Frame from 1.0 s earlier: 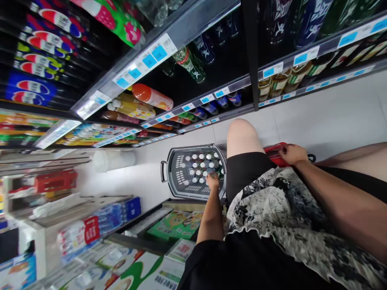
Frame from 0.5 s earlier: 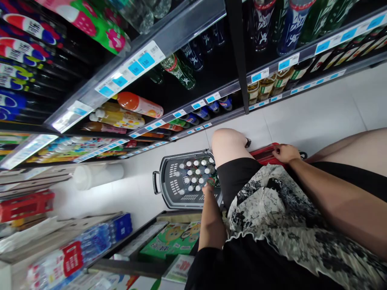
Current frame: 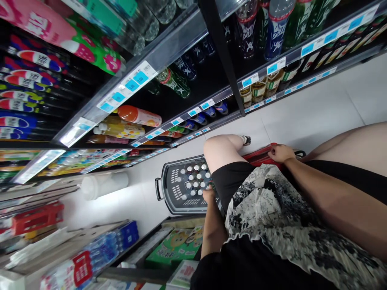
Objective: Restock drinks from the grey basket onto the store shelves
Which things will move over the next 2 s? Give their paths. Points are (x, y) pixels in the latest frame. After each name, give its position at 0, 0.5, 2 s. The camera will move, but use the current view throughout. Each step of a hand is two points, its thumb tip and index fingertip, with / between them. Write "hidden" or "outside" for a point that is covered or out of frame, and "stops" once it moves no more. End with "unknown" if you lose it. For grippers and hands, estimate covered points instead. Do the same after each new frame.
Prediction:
green drink bottle with white cap: (199, 187) (190, 189) (205, 172)

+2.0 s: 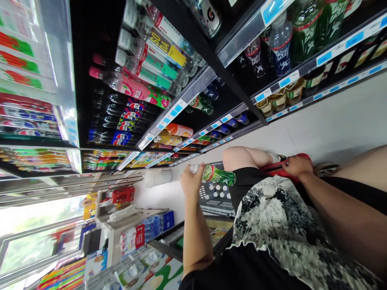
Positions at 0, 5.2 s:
right hand: (285, 162)/(289, 164) (289, 171)/(291, 171)

